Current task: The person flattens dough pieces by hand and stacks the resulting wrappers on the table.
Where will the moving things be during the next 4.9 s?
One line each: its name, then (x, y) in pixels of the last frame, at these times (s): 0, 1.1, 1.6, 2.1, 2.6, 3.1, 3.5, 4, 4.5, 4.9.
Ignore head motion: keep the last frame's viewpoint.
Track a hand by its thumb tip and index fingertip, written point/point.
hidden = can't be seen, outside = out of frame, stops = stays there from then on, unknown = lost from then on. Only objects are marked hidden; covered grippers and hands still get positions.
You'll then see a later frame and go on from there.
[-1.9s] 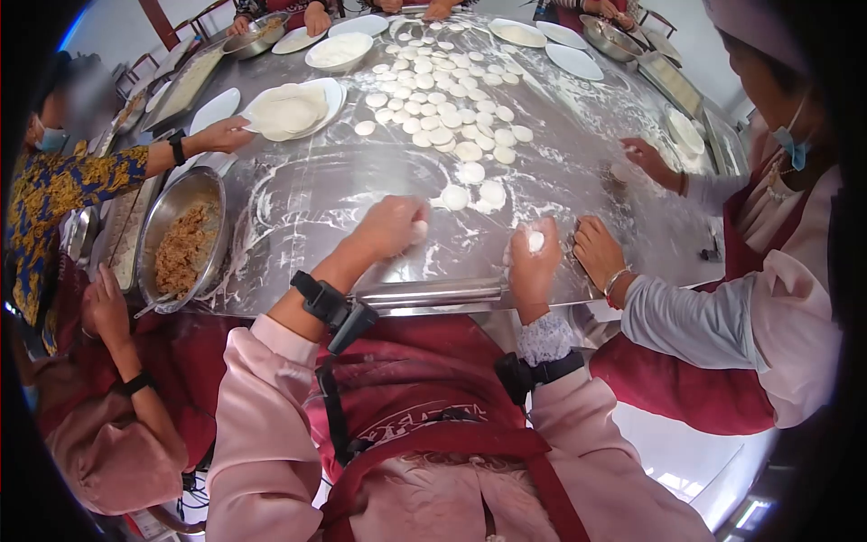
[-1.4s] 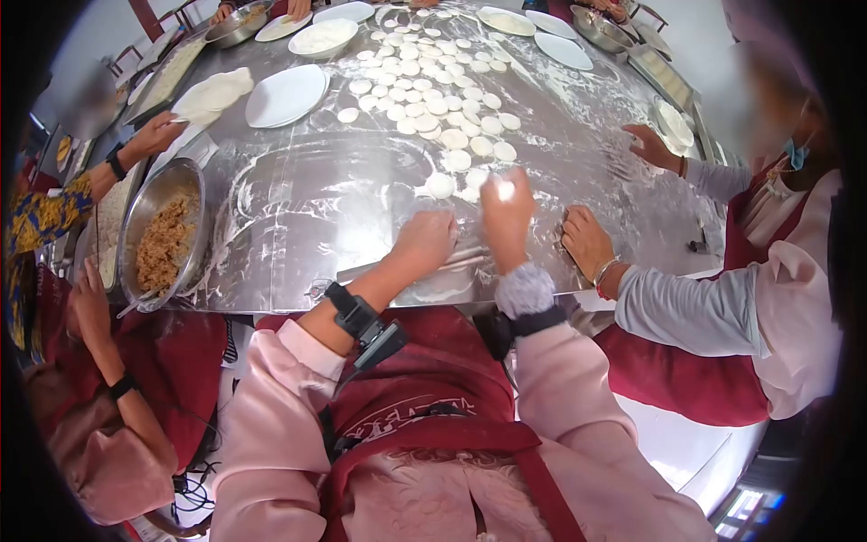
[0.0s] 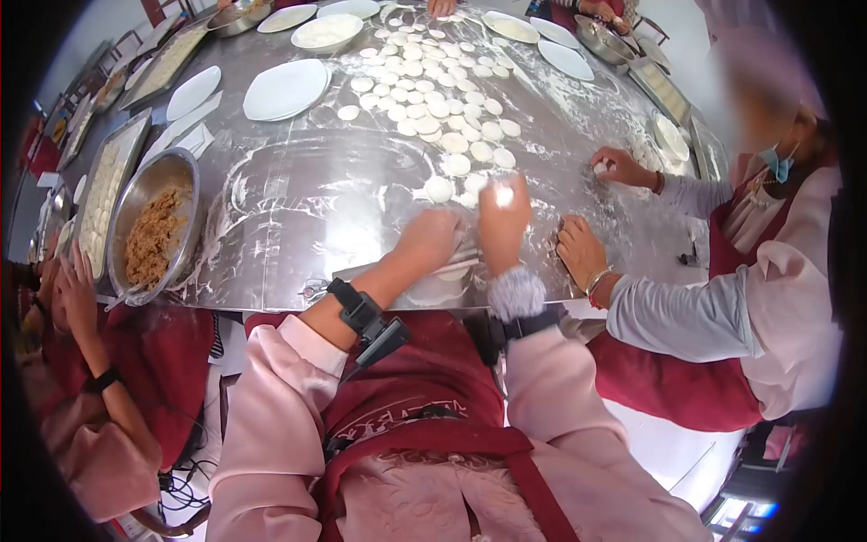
metal rolling pin: (423, 268) (423, 287) (420, 272) (418, 270) (418, 270) (421, 282) (410, 289) (425, 286) (430, 297) (424, 281)
white dough piece: (448, 270) (451, 263) (444, 277) (439, 278) (436, 280) (442, 257) (324, 88) (303, 95) stops
white dough piece: (438, 188) (438, 188) (438, 188) (438, 188) (438, 188) (438, 188) (438, 188) (447, 216) (439, 252) (447, 260)
left hand: (454, 228)/(451, 223) (447, 249)/(448, 245) (450, 244)/(455, 238) (454, 240)/(457, 236) (449, 243)/(454, 240) (442, 253)/(445, 243) (310, 106)/(307, 99) (441, 222)/(452, 203) (441, 243)/(444, 233) (452, 247)/(443, 241)
right hand: (489, 185)/(502, 190) (504, 218)/(513, 224) (498, 198)/(510, 204) (492, 193)/(504, 198) (493, 190)/(506, 192) (504, 216)/(512, 220) (506, 229)/(514, 235) (506, 225)/(515, 231) (513, 238)/(524, 242) (502, 213)/(511, 219)

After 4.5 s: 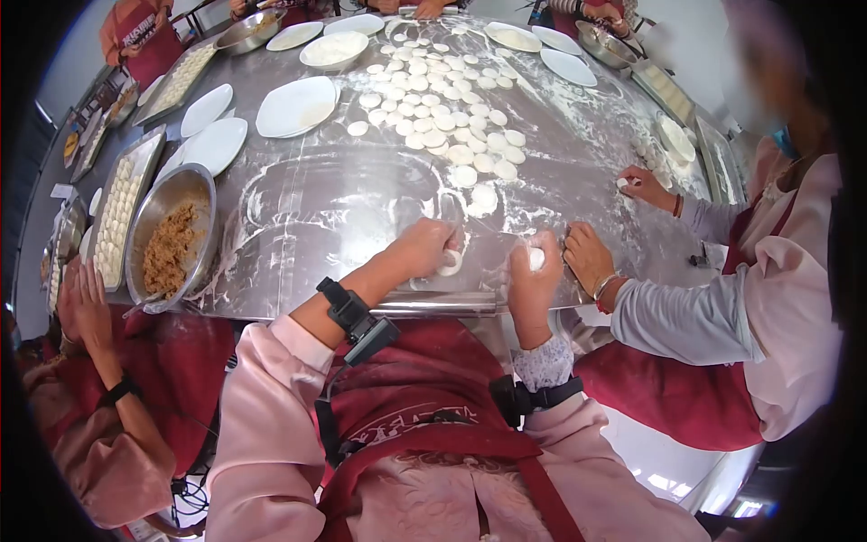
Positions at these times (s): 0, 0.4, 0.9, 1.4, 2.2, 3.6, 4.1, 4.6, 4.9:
metal rolling pin: (438, 304) (432, 289) (437, 301) (433, 299) (434, 297) (435, 303) (426, 291) (420, 301) (427, 297)
white dough piece: (447, 262) (456, 269) (455, 275) (458, 275) (456, 268) (452, 272) (453, 270) (384, 151) (310, 100)
left hand: (449, 253)/(451, 242) (459, 256)/(451, 251) (452, 253)/(448, 250) (451, 257)/(449, 253) (451, 250)/(454, 247) (444, 254)/(450, 250) (453, 259)/(457, 253) (359, 142)/(354, 130) (435, 167)/(440, 149)
right hand: (516, 245)/(526, 249) (506, 222)/(515, 227) (509, 235)/(518, 241) (508, 235)/(519, 239) (507, 233)/(517, 238) (512, 245)/(522, 250) (508, 229)/(518, 231) (513, 246)/(521, 249) (512, 237)/(522, 240)

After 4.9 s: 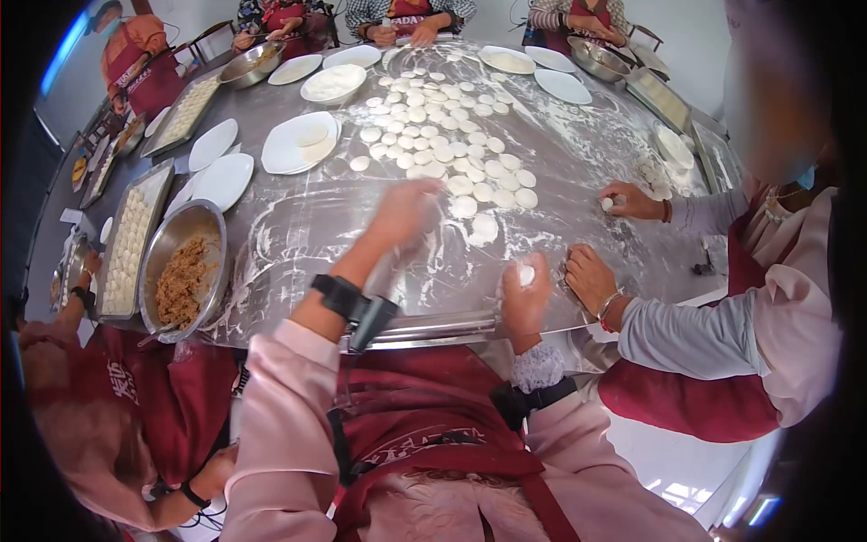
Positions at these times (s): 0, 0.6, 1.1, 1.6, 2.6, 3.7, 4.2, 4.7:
metal rolling pin: (431, 327) (438, 327) (437, 330) (434, 306) (438, 322) (429, 305) (430, 309) (430, 315)
white dough piece: (485, 226) (442, 264) (456, 288) (453, 301) (462, 296) (460, 310) (455, 312) (457, 304)
left hand: (434, 201)/(438, 183) (440, 264)/(445, 251) (450, 282)/(449, 272) (465, 279)/(459, 277) (457, 281)/(454, 275) (461, 276)/(466, 270) (462, 275)/(464, 269) (455, 279)/(459, 274)
right hand: (511, 265)/(520, 268) (506, 267)/(517, 270) (509, 272)/(518, 274) (493, 229)/(504, 233) (501, 255)/(511, 257) (492, 229)/(503, 231) (491, 228)/(502, 231) (497, 238)/(511, 243)

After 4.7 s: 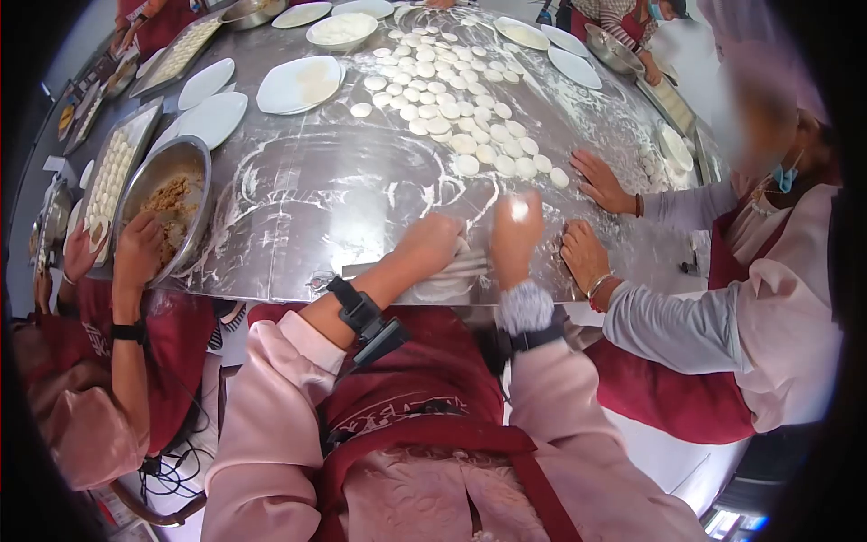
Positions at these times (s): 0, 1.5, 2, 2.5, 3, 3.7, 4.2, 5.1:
white dough piece: (451, 263) (317, 81) stops
white dough piece: (466, 164) (427, 227) (452, 261) (452, 261) (458, 254) (450, 266) (456, 252) (450, 249)
left hand: (454, 237)/(457, 232) (432, 224)/(429, 215) (463, 231)/(459, 227) (461, 229)/(456, 225) (455, 233)/(449, 231) (466, 226)/(467, 223) (459, 235)/(459, 229) (445, 236)/(446, 234)
right hand: (504, 199)/(516, 206) (512, 227)/(521, 232) (496, 185)/(507, 191) (497, 181)/(507, 187) (504, 206)/(514, 210) (496, 178)/(508, 184) (503, 199)/(514, 203) (504, 211)/(515, 216)

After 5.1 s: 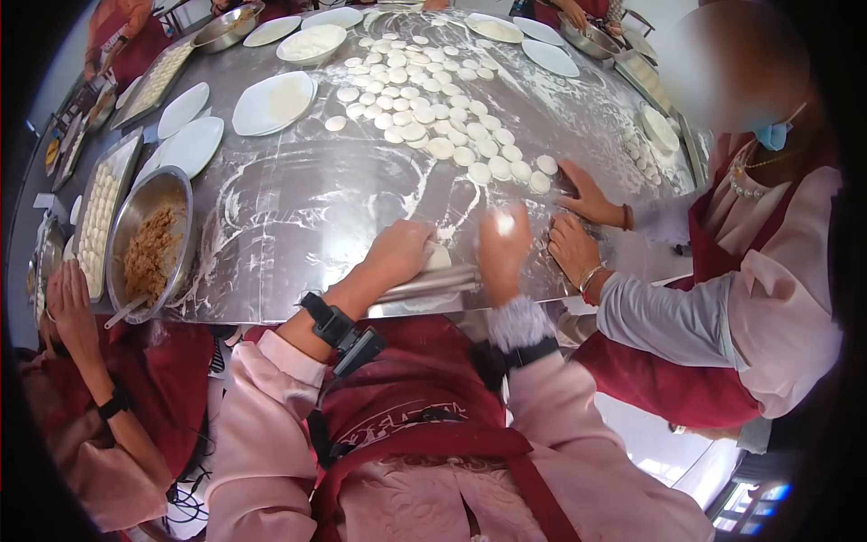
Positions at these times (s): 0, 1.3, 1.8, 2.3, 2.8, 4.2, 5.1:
metal rolling pin: (420, 285) (419, 294) (410, 267) (412, 276) (417, 288) (421, 297) (420, 296)
white dough piece: (433, 257) (287, 101) stops
white dough piece: (480, 173) (423, 237) (429, 265) (430, 263) (440, 261) stops
left hand: (428, 245)/(429, 242) (420, 233)/(422, 224) (446, 241)/(443, 237) (441, 241)/(434, 236) (437, 246)/(431, 239) (430, 250)/(435, 244) (427, 246)/(429, 244)
right hand: (485, 214)/(497, 218) (495, 229)/(505, 233) (473, 189)/(485, 195) (477, 193)/(489, 197) (485, 217)/(495, 218) (496, 234)/(507, 238) (492, 236)/(503, 236)

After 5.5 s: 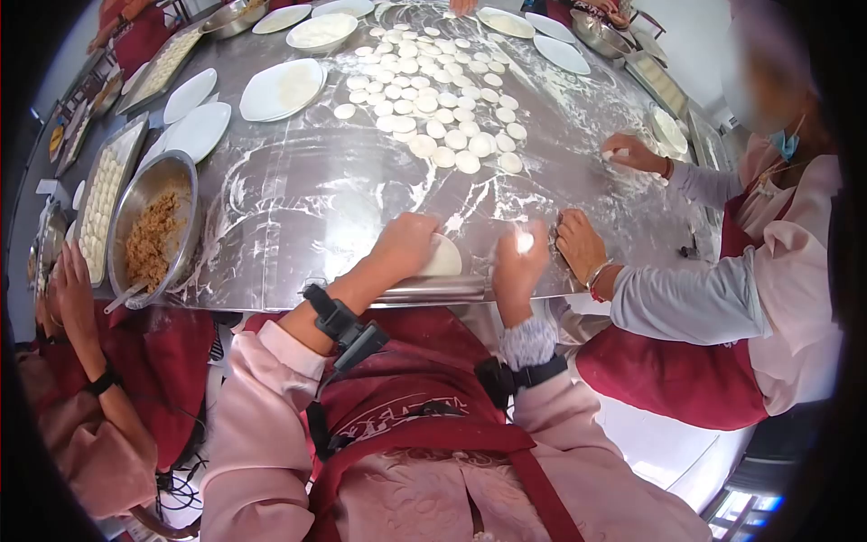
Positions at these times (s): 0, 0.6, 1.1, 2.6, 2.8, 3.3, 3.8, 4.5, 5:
metal rolling pin: (425, 290) (415, 268) (412, 286) (426, 289) (416, 261) (414, 256) (414, 253) (425, 285) (422, 274)
white dough piece: (439, 257) (436, 286) (310, 81) (296, 87) stops
white dough piece: (443, 157) (443, 157) (443, 157) (448, 260) (440, 261) (440, 259) (446, 258) (450, 256) (452, 253)
left hand: (435, 237)/(437, 234) (455, 244)/(457, 240) (302, 92)/(296, 86) (446, 236)/(441, 233) (449, 236)/(445, 231) (452, 225)/(448, 222) (450, 221)/(448, 217) (442, 240)/(442, 236) (442, 243)/(446, 237)
right hand: (501, 225)/(511, 227) (492, 197)/(503, 201) (505, 223)/(515, 227) (504, 224)/(514, 229) (486, 180)/(499, 183) (482, 169)/(493, 174) (482, 173)/(493, 178) (500, 222)/(511, 227) (492, 200)/(505, 203)

